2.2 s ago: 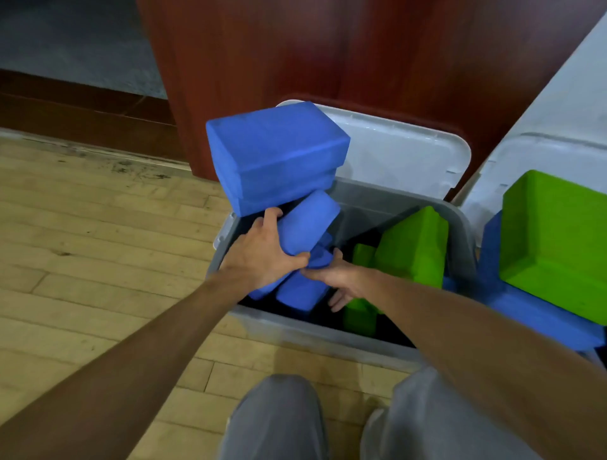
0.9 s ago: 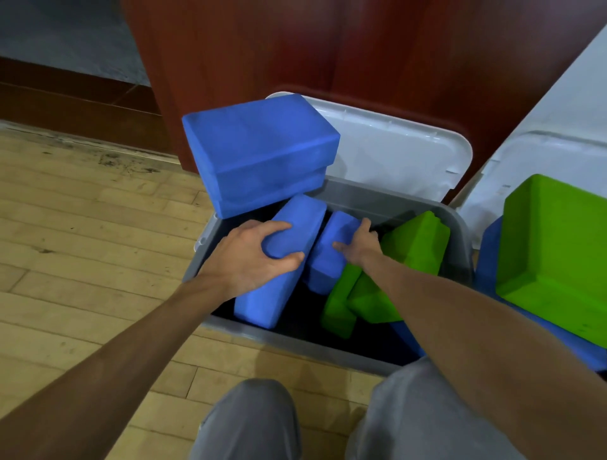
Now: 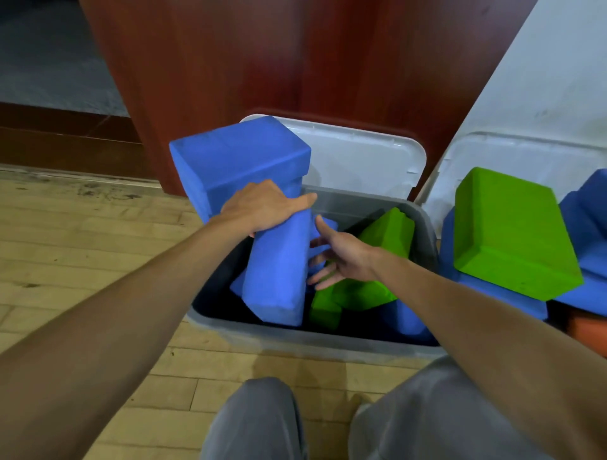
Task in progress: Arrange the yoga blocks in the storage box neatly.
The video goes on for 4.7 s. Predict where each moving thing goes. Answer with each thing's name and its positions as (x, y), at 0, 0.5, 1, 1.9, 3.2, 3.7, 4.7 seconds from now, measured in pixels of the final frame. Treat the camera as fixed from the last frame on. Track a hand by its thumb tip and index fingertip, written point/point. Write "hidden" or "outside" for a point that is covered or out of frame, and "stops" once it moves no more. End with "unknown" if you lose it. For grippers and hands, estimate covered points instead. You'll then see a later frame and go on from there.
blue yoga block: (279, 261) (259, 258) (288, 264) (301, 283) (287, 285) stops
blue yoga block: (322, 237) (322, 237) (322, 237) (322, 237) (322, 237) (306, 227) (294, 231)
blue yoga block: (239, 284) (239, 284) (239, 284) (275, 256) (251, 279) (261, 276) (249, 264)
left hand: (317, 195)/(277, 220) (273, 218)/(279, 212) (300, 216)/(304, 219) (270, 291)/(247, 264) (267, 263)/(243, 250) (273, 264)/(256, 237) (261, 259)/(262, 236)
right hand: (314, 219)/(305, 249) (288, 222)/(289, 224) (318, 219)/(309, 231) (306, 272)/(307, 254) (288, 282)/(295, 270) (306, 241)/(321, 245) (297, 236)/(317, 227)

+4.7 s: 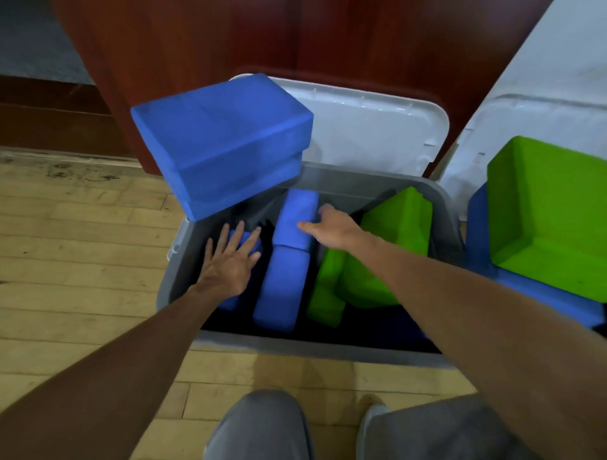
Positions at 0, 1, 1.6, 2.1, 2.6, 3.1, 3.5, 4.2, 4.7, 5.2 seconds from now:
blue yoga block: (240, 266) (274, 260) stops
green yoga block: (328, 287) (342, 263) (337, 297) (344, 296) (333, 299) stops
green yoga block: (391, 245) (399, 242) (407, 236) (383, 294) (370, 295) stops
green yoga block: (552, 216) (552, 216) (552, 216) (552, 216) (552, 216) (552, 216) (528, 211) (451, 183) (374, 183) (375, 193)
blue yoga block: (517, 278) (517, 278) (517, 278) (517, 278) (517, 278) (517, 278) (521, 290) (536, 232) (470, 178) (445, 197)
left hand: (256, 251)/(256, 224) (343, 318)/(343, 269) (366, 242)/(339, 245) (364, 255)/(335, 253) (344, 280)/(333, 249) (427, 216)/(432, 201) (577, 243)/(597, 206) (499, 255)/(467, 177) (437, 176)/(385, 172) (410, 182)/(379, 170)
right hand: (298, 223)/(321, 212) (402, 232)/(441, 213) (404, 196)/(430, 179) (378, 271)/(395, 263) (388, 282)/(390, 278) (497, 196)/(483, 182) outside (594, 202)/(557, 235) (463, 171)/(495, 159) (464, 171)/(479, 163)

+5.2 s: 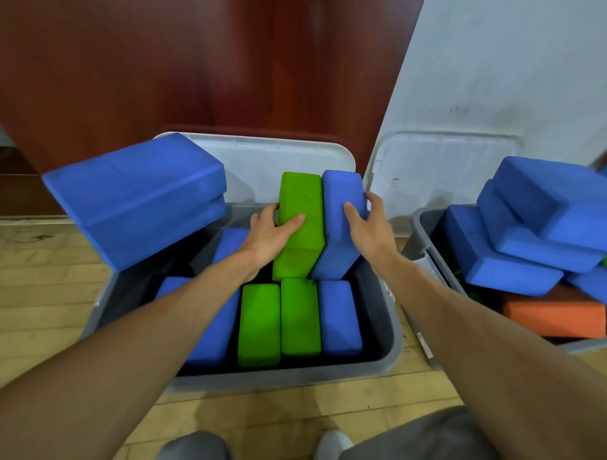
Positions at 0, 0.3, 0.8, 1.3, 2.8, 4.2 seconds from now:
green yoga block: (301, 224) (306, 223) (281, 225) (293, 224) (303, 239) (294, 245)
blue yoga block: (341, 223) (348, 223) (340, 242) (327, 240) (339, 259) (324, 246)
left hand: (305, 214)/(286, 206) (311, 211)/(293, 203) (277, 219)/(263, 191) (313, 234)/(283, 211) (302, 242)/(290, 215) (305, 259)/(295, 234)
right hand: (348, 200)/(365, 192) (337, 203)/(366, 193) (337, 244)/(351, 227) (329, 264)/(323, 239) (326, 228)/(315, 225) (326, 265)/(315, 252)

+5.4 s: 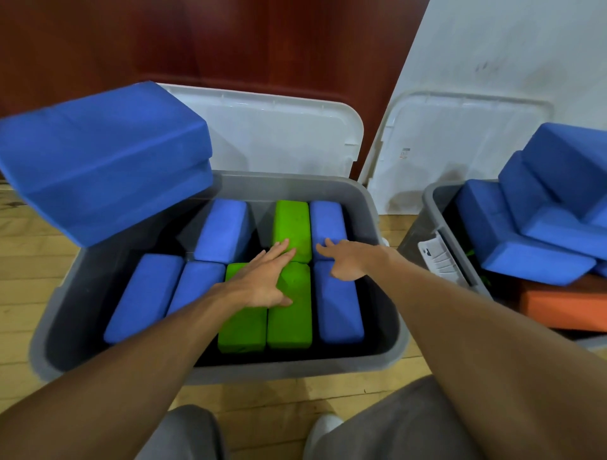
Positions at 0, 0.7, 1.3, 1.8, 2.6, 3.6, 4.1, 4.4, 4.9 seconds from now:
blue yoga block: (224, 230) (224, 230) (224, 230) (224, 230) (224, 230) (224, 230) (197, 219) (196, 212) (196, 212)
blue yoga block: (102, 144) (102, 144) (105, 139) (91, 102) (236, 158) (253, 202) (251, 212) (251, 214) (252, 218)
left hand: (294, 301)/(296, 241) (167, 256)/(186, 233) (66, 224)/(32, 148) (48, 225)/(27, 136) (230, 175)/(222, 148) (215, 203)/(226, 199) (231, 209)/(229, 191) (233, 211)/(239, 187) (239, 222)/(243, 194)
right hand: (336, 264)/(317, 239) (236, 228)/(231, 224) (99, 163)/(119, 178) (66, 121)/(138, 143) (216, 129)/(248, 117) (221, 167)/(263, 183) (260, 182)/(272, 184) (259, 204)/(272, 187) (260, 225)/(263, 197)

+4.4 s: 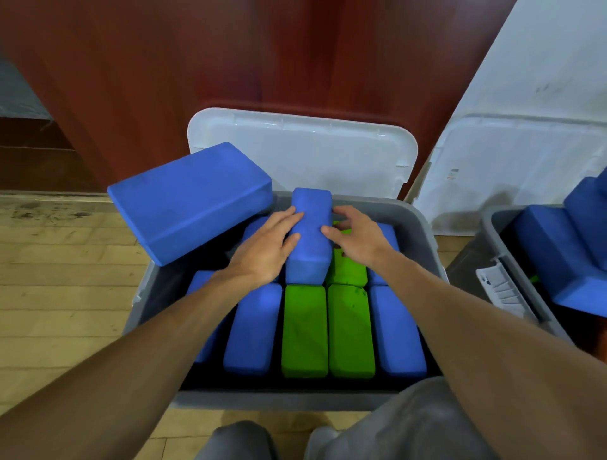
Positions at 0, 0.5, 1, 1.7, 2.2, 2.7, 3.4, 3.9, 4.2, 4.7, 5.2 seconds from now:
blue yoga block: (254, 233) (254, 233) (254, 233) (264, 246) (272, 247) (259, 256) stops
blue yoga block: (309, 235) (312, 239) (326, 237) (304, 240) (309, 240) (310, 246) (310, 248) (303, 248) (294, 252) stops
blue yoga block: (192, 201) (192, 201) (192, 201) (192, 201) (192, 201) (192, 201) (192, 201) (192, 201) (192, 201) (194, 197) (184, 186)
left hand: (297, 233)/(302, 209) (301, 245)/(304, 216) (320, 245)/(320, 217) (274, 270)/(244, 251) (279, 272)/(253, 247) (310, 310)/(297, 277) (300, 308)/(304, 244) (298, 307)/(300, 255) (276, 263)/(290, 244) (155, 262)/(145, 204) (186, 231)/(159, 191)
right hand: (321, 227)/(331, 209) (320, 248)/(322, 219) (337, 245)/(339, 215) (298, 250)/(320, 210) (310, 250)/(324, 217) (318, 274)/(318, 233) (342, 280)/(315, 242) (332, 271)/(308, 250) (314, 264)/(305, 248) (218, 235)/(220, 246) (198, 205)/(205, 208)

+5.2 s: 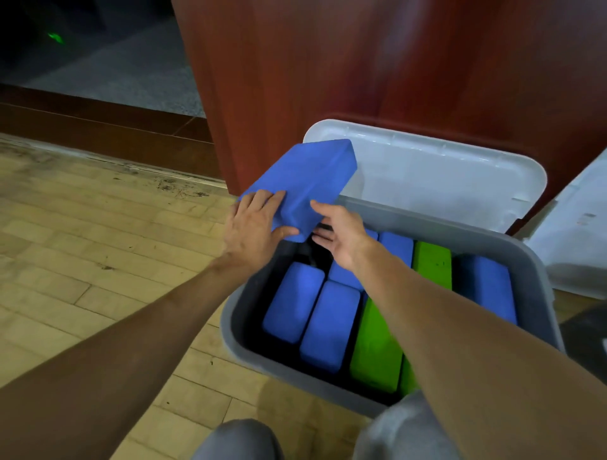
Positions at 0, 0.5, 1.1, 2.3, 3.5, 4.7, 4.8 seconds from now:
blue yoga block: (302, 185) (325, 207) (329, 218) (320, 221) (323, 234) (319, 243) (317, 243)
left hand: (296, 224)/(281, 186) (326, 203)/(322, 164) (320, 219)/(316, 206) (310, 205)/(306, 210) (309, 247)/(304, 226) (310, 297)/(313, 252) (308, 295)/(310, 251)
right hand: (310, 203)/(312, 207) (338, 179)/(353, 174) (345, 203)/(353, 204) (328, 203)/(340, 202) (330, 242)/(332, 227) (342, 268)/(325, 244) (339, 264)/(322, 242)

